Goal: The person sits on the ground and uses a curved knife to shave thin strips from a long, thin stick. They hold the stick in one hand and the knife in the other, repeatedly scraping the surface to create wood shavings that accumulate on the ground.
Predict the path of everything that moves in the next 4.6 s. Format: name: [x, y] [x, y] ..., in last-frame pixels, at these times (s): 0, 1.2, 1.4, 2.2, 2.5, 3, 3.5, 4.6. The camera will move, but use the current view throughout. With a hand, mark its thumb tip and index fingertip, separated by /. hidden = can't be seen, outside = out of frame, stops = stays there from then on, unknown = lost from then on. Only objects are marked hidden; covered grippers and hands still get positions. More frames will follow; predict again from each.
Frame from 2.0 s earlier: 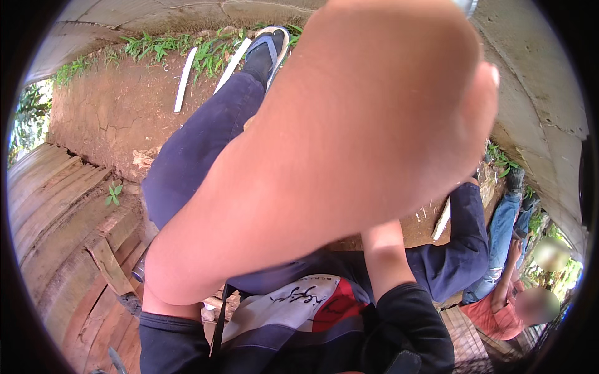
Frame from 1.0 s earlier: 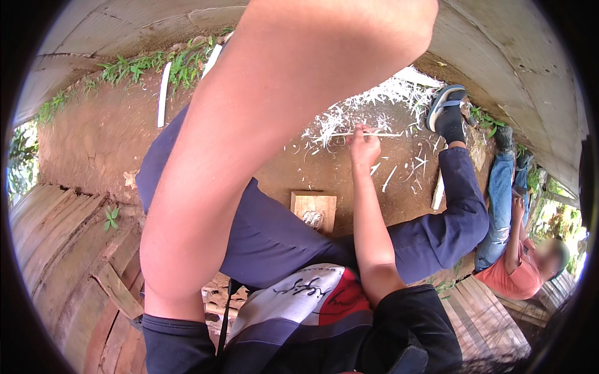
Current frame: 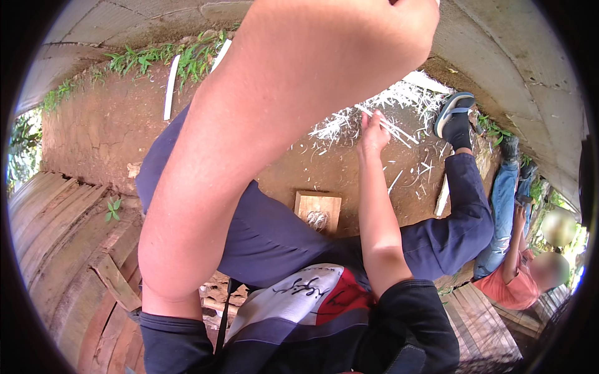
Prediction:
pair of thin pale wooden sticks: [386, 124] [378, 143] [370, 140] hidden hidden hidden hidden hidden
left hand: [448, 8]/[427, 4] [486, 43]/[451, 63] [484, 58]/[452, 66] [440, 76]/[435, 64] [437, 74]/[430, 60] [452, 71]/[441, 57] [433, 73]/[435, 58] [478, 52]/[437, 67]
right hand: [378, 114]/[375, 113] [366, 145]/[366, 148] [361, 137]/[357, 138] [347, 123]/[344, 126] [347, 132]/[337, 123] [348, 141]/[347, 134] [351, 139]/[347, 138] [351, 136]/[353, 131]

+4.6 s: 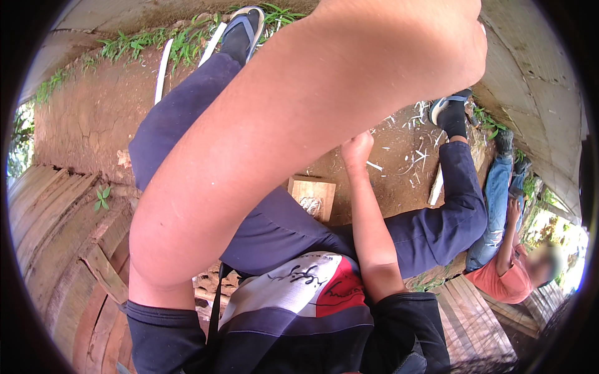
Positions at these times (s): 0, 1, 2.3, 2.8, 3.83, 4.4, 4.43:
pair of thin pale wooden sticks: hidden hidden [359, 121] [347, 115] hidden hidden hidden
left hand: [481, 26]/[440, 40] [461, 38]/[420, 29] [468, 33]/[433, 35] [462, 49]/[428, 56] [467, 44]/[425, 47] [467, 47]/[429, 56] [465, 51]/[429, 53]
right hand: [346, 121]/[348, 116] [325, 137]/[321, 130] [347, 117]/[343, 117] [334, 115]/[333, 109] [319, 131]/[318, 122] [318, 126]/[320, 119] [318, 123]/[321, 116]

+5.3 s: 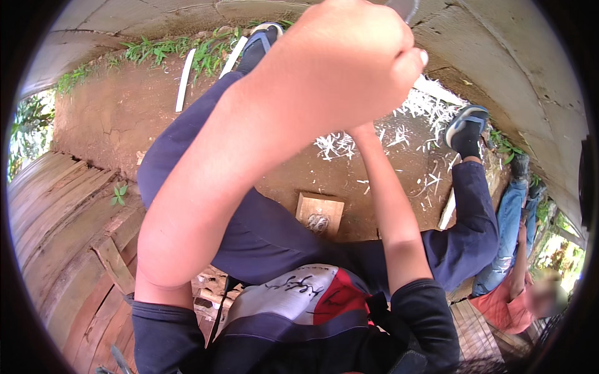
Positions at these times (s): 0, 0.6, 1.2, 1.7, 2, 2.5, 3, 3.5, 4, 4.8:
curved knife with dark handle: [402, 11] [464, 31] [463, 14] [458, 12] [456, 17] [433, 3] [448, 66] [424, 11] [477, 72] [438, 55]
pair of thin pale wooden sticks: hidden hidden hidden hidden hidden [456, 77] [470, 117] [478, 126] [467, 122] [472, 50]
left hand: [403, 71]/[393, 63] [452, 84]/[430, 77] [435, 79]/[420, 75] [447, 89]/[423, 80] [437, 80]/[420, 75] [446, 52]/[411, 55] [479, 114]/[471, 97] [462, 49]/[445, 43] [491, 111]/[485, 100] outside/[474, 14]
right hand: [341, 102]/[347, 102] [355, 128]/[359, 128] [340, 133]/[344, 130] [350, 129]/[352, 128] [399, 105]/[403, 103] [438, 69]/[439, 66] [456, 123]/[449, 99] [471, 132]/[459, 117] [453, 131]/[441, 115] [438, 102]/[436, 85]

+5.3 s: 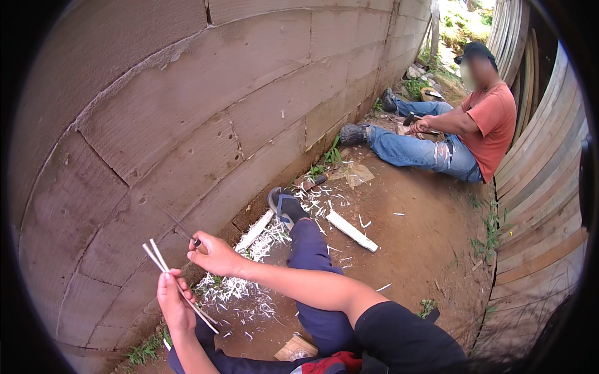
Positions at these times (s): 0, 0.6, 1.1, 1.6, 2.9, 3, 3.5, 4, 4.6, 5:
curved knife with dark handle: [194, 239] [184, 218] [195, 222] [175, 253] [185, 271] [184, 251] [181, 246] [188, 246] [181, 245] [182, 266]
pair of thin pale wooden sticks: [178, 284] [186, 269] [178, 277] [168, 288] [182, 281] [180, 280] [179, 282] [181, 284] [182, 285] [187, 286]
left hand: [166, 273]/[176, 273] [184, 266]/[194, 265] [174, 269]/[178, 265] [162, 280]/[164, 275] [178, 279]/[185, 269] [175, 279]/[181, 268] [174, 279]/[179, 269] [176, 280]/[182, 269] stops
right hand: [188, 254]/[193, 249] [185, 247]/[187, 244] [199, 246]/[197, 237] [193, 256]/[180, 240] [221, 263]/[188, 262] [222, 258]/[190, 253] [218, 256]/[187, 249] stops

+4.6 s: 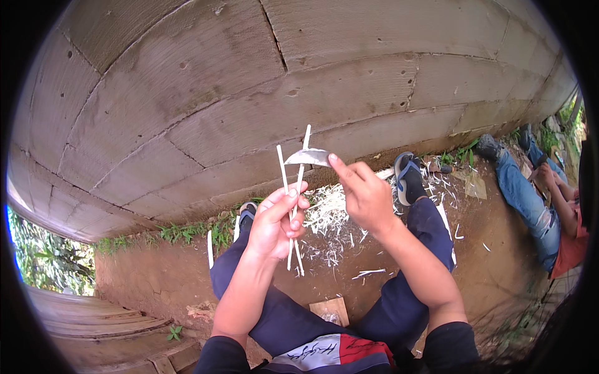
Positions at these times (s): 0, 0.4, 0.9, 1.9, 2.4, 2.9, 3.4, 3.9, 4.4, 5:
curved knife with dark handle: [316, 157] [305, 179] [323, 153] [305, 183] [303, 189] [304, 175] [312, 166] [318, 163] [299, 183] [312, 168]
pair of thin pale wooden sticks: [294, 198] [298, 202] [300, 207] [291, 203] [293, 201] [292, 201] [291, 202] [297, 207] [289, 208] [289, 210]
right hand: [349, 192]/[325, 166] [350, 189]/[330, 165] [353, 185]/[335, 158] [343, 193]/[323, 172] [344, 193]/[323, 172] [342, 195]/[320, 174] [336, 191]/[321, 167] [349, 186]/[335, 159] [336, 199]/[319, 178] [343, 195]/[326, 173]

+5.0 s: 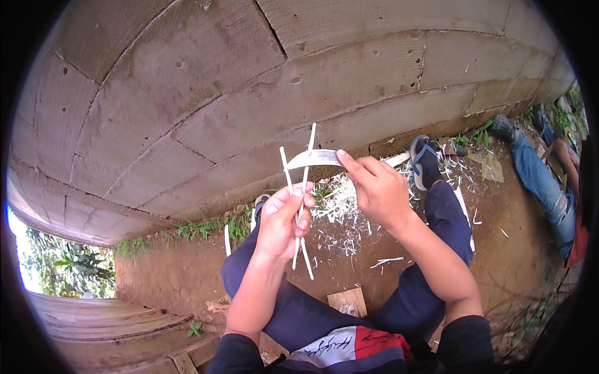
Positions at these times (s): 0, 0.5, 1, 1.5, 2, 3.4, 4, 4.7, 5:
curved knife with dark handle: [322, 157] [324, 157] [335, 146] [319, 179] [326, 177] [308, 176] [316, 162] [309, 189] [324, 154]
left hand: [297, 191]/[310, 187] [300, 194]/[312, 190] [304, 193]/[316, 192] [303, 192]/[315, 195] [308, 192]/[321, 196] [301, 195]/[313, 196] [297, 195]/[308, 195] [308, 198]/[321, 199] [305, 200]/[319, 201]
right hand: [356, 183]/[337, 161] [357, 187]/[336, 163] [363, 177]/[347, 153] [362, 185]/[345, 162] [368, 180]/[351, 157] [353, 187]/[329, 170] [357, 184]/[338, 160] [359, 186]/[339, 165] [360, 183]/[343, 157]

